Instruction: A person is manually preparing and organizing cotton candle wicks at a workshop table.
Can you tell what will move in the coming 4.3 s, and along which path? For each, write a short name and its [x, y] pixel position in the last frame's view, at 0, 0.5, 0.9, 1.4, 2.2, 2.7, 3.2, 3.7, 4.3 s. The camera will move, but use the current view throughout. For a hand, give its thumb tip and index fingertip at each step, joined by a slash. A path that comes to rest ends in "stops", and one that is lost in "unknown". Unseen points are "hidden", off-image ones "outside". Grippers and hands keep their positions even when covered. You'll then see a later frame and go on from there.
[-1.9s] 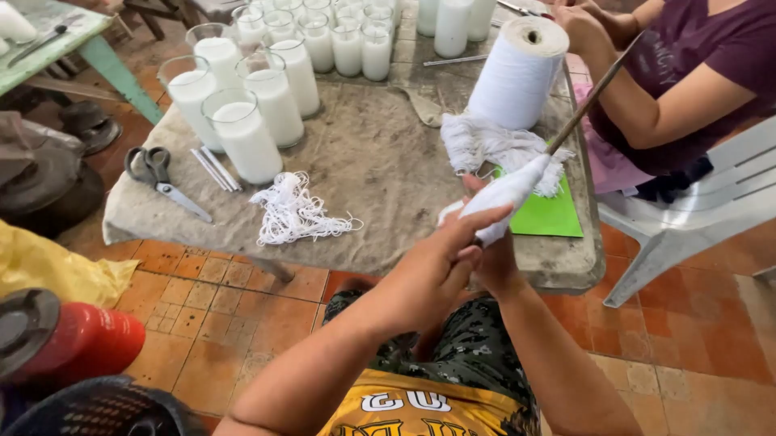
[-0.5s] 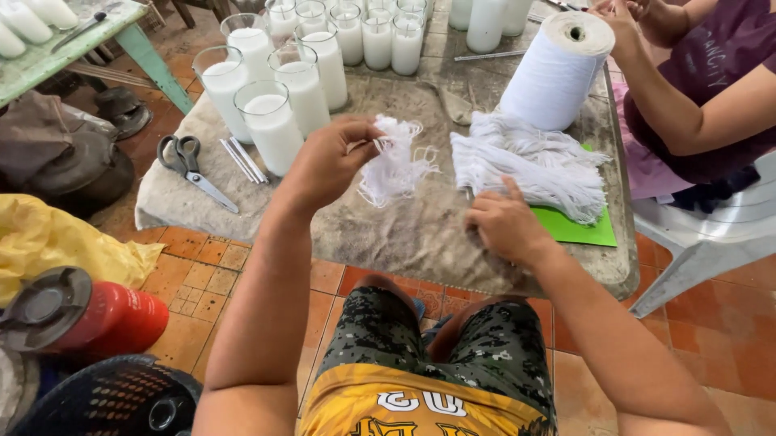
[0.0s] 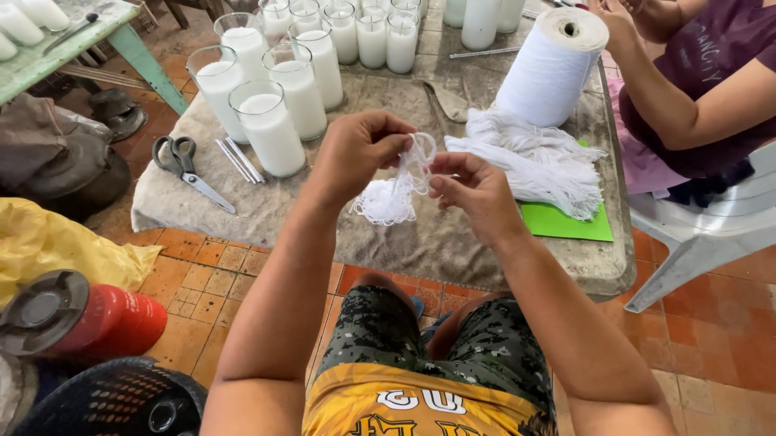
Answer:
tangled pile of white wicks: [388, 196] [384, 202] [407, 220] [286, 157] [329, 185] [311, 177] stops
white wick strand: hidden [425, 171] [452, 182] [677, 174] [445, 199] [461, 214] [465, 215] [474, 182] [444, 207]
left hand: [408, 139]/[413, 132] [399, 130]/[403, 131] [410, 239]/[410, 204] [282, 157]/[277, 147] [338, 167]/[332, 178] [379, 214]/[378, 211] [394, 206]/[390, 204] [372, 196]/[367, 191] [449, 213]/[446, 206]
right hand: [431, 181]/[434, 161] [449, 165]/[448, 166] [495, 158]/[497, 162] [698, 118]/[706, 122] [532, 189]/[531, 193] [552, 206]/[553, 209] [550, 207]/[551, 208] [585, 175]/[620, 164] [453, 206]/[483, 169]

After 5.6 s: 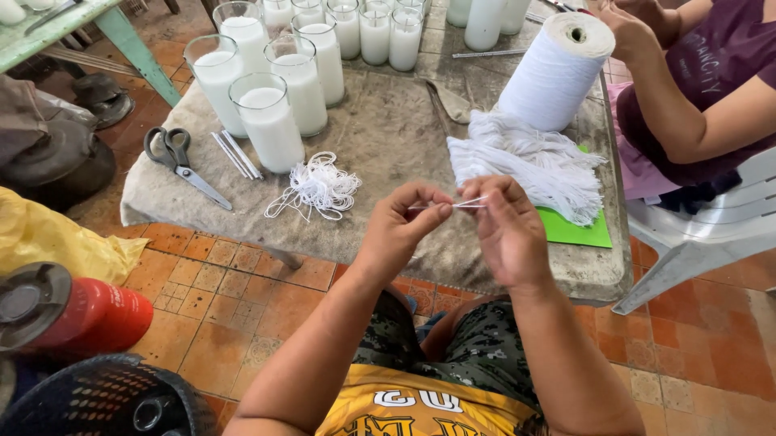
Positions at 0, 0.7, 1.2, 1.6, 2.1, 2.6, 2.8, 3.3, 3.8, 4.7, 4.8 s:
white wick strand: [463, 203] [548, 241] [444, 214] [448, 242] [500, 258] [506, 279] [501, 280] [567, 217] [499, 207] [504, 182] [504, 181]
white wick strand: hidden hidden [358, 213] [423, 206] [459, 200] [453, 237] [449, 241] [480, 183] [459, 201] [450, 177] [455, 177]
left hand: [449, 208]/[447, 202] [321, 209]/[321, 211] [358, 211]/[359, 210] [420, 195]/[424, 185] [395, 185]/[388, 183] [392, 236]/[386, 236] [391, 247]/[386, 245] [375, 185]/[370, 189] [469, 208]/[466, 191] [448, 175]/[444, 171] [447, 179]/[444, 175]
right hand: [491, 194]/[482, 203] [590, 182]/[601, 151] [426, 228]/[416, 196] [431, 206]/[432, 205] [524, 210]/[519, 211] [536, 231]/[532, 235] [524, 234]/[521, 240] [592, 185]/[591, 189] [466, 198]/[466, 191] [456, 178]/[473, 173] [459, 177]/[472, 174]

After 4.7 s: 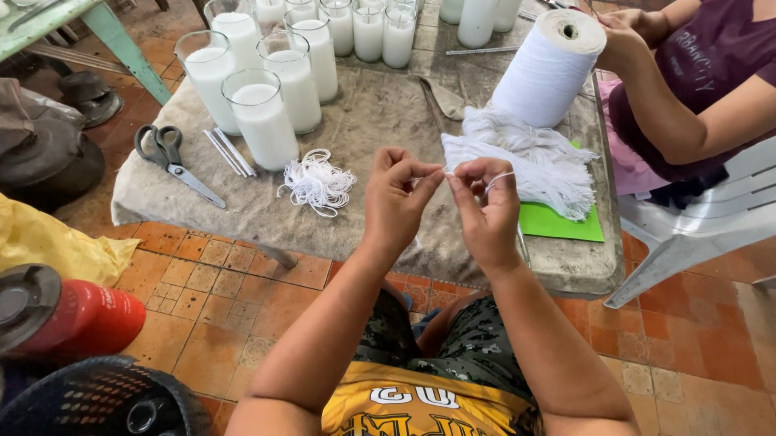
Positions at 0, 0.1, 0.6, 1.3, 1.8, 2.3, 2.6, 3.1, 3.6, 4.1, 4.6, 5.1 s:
tangled pile of white wicks: [318, 182] [318, 182] [318, 182] [318, 182] [318, 182] [318, 182] [318, 182] [308, 169] [335, 187] [326, 156] [322, 168] [322, 168]
white wick strand: [497, 179] [497, 179] [474, 240] [453, 245] [507, 222] [405, 187] [414, 188] [563, 226] [466, 196] [466, 213] [507, 237] [524, 235]
white wick strand: [444, 174] [449, 175] [445, 172] [429, 177] [435, 195] hidden hidden hidden hidden hidden hidden hidden
white wick strand: hidden hidden hidden hidden hidden [333, 188] [372, 168] [455, 209] [433, 206] [409, 212] [438, 205] [446, 203]
left hand: [441, 173]/[437, 168] [441, 177]/[438, 173] [445, 176]/[441, 177] [441, 170]/[442, 166] [377, 193]/[377, 193] [349, 183]/[346, 181] [341, 133]/[346, 137] [313, 180]/[311, 191] [423, 213]/[425, 199] [339, 168]/[335, 164] [390, 209]/[383, 208] [365, 198]/[360, 197]
right hand: [450, 176]/[466, 170] [452, 174]/[465, 171] [448, 172]/[453, 168] [469, 186]/[444, 174] [562, 140]/[557, 110] [379, 211]/[378, 158] [390, 194]/[387, 188] [585, 175]/[585, 178] [448, 209]/[447, 203] [451, 228]/[450, 223] [487, 198]/[489, 206] [531, 187]/[530, 196]

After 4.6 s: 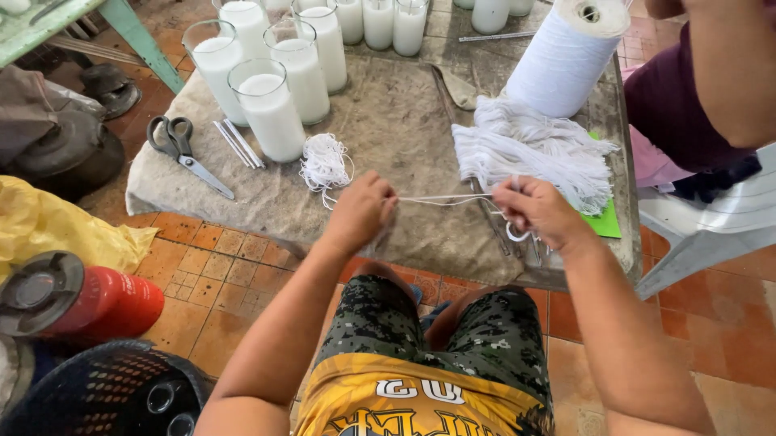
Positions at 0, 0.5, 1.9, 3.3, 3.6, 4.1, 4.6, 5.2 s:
tangled pile of white wicks: [325, 162] [325, 162] [325, 162] [325, 162] [325, 162] [325, 162] [325, 162] [346, 177]
white wick strand: [515, 233] [534, 230] [519, 184] [496, 200] [479, 197] [546, 205] [451, 221] [508, 250]
white wick strand: [445, 199] [454, 196] [474, 184] [475, 176] hidden hidden hidden hidden
white wick strand: hidden hidden hidden hidden hidden hidden [415, 180] [447, 208]
left hand: [397, 202]/[389, 201] [371, 191]/[366, 190] [473, 187]/[471, 181] [467, 179]/[465, 173] [478, 182]/[477, 177] [361, 180]/[357, 182] [426, 180]/[418, 181] [343, 174]/[337, 178]
right hand: [496, 192]/[498, 200] [543, 181]/[541, 190] [475, 181]/[479, 178] [507, 165]/[499, 178] [463, 216]/[442, 197] [571, 149]/[606, 110] [422, 196]/[419, 175] [524, 200]/[524, 206]

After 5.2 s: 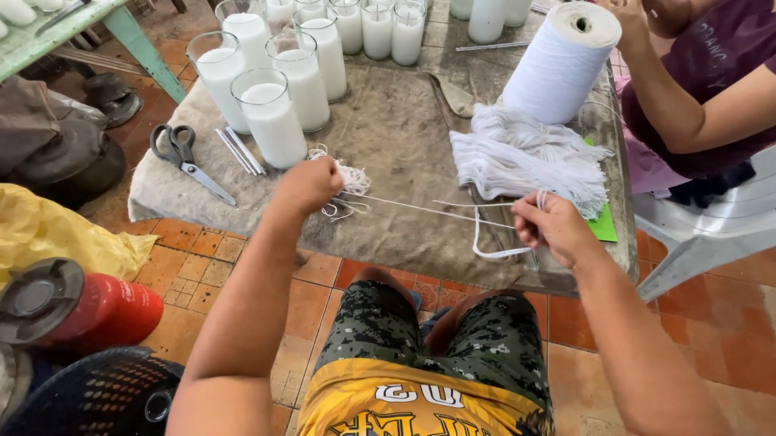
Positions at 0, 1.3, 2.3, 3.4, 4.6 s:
tangled pile of white wicks: [343, 182] [326, 181] stops
white wick strand: [503, 253] [536, 245] [526, 209] [516, 247] [503, 193]
white wick strand: [443, 212] [476, 214] [457, 185] [456, 201] [459, 186]
left hand: [340, 179]/[334, 183] [406, 210]/[401, 209] [414, 155]/[438, 163] [412, 191]/[409, 189] [463, 195]/[462, 182]
right hand: [518, 203]/[518, 209] [562, 199]/[564, 205] [502, 151]/[501, 157] [523, 179]/[515, 182] [461, 185]/[460, 183]

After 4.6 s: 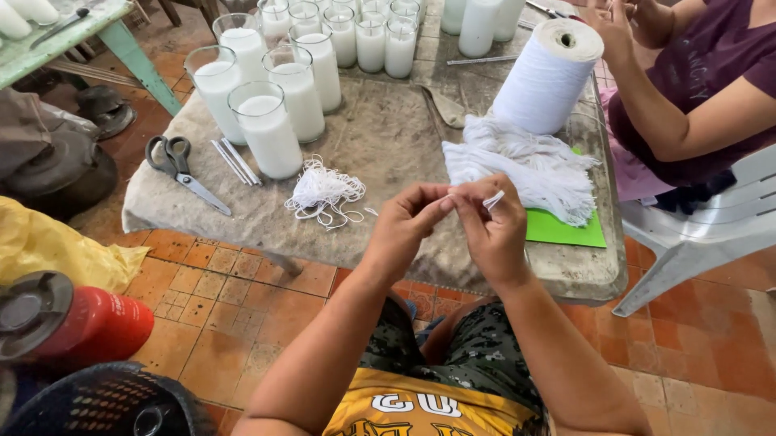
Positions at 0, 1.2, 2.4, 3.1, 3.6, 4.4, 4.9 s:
tangled pile of white wicks: [324, 193] [324, 193] [324, 193] [355, 197] [300, 188] stops
white wick strand: [493, 200] [497, 203] [529, 252] [487, 262] [520, 271] [518, 273] [525, 253]
white wick strand: hidden hidden hidden [439, 210] [467, 225] [466, 224] [448, 194]
left hand: [455, 202]/[454, 190] [448, 199]/[445, 197] [336, 227]/[330, 224] [358, 180]/[353, 183] [341, 185]/[336, 181] [397, 207]/[393, 207] [372, 194]/[366, 189]
right hand: [452, 193]/[451, 190] [460, 198]/[465, 194] [543, 190]/[578, 144] [496, 213]/[496, 219] [544, 220]/[544, 224] [539, 222]/[539, 230] [539, 195]/[538, 196]

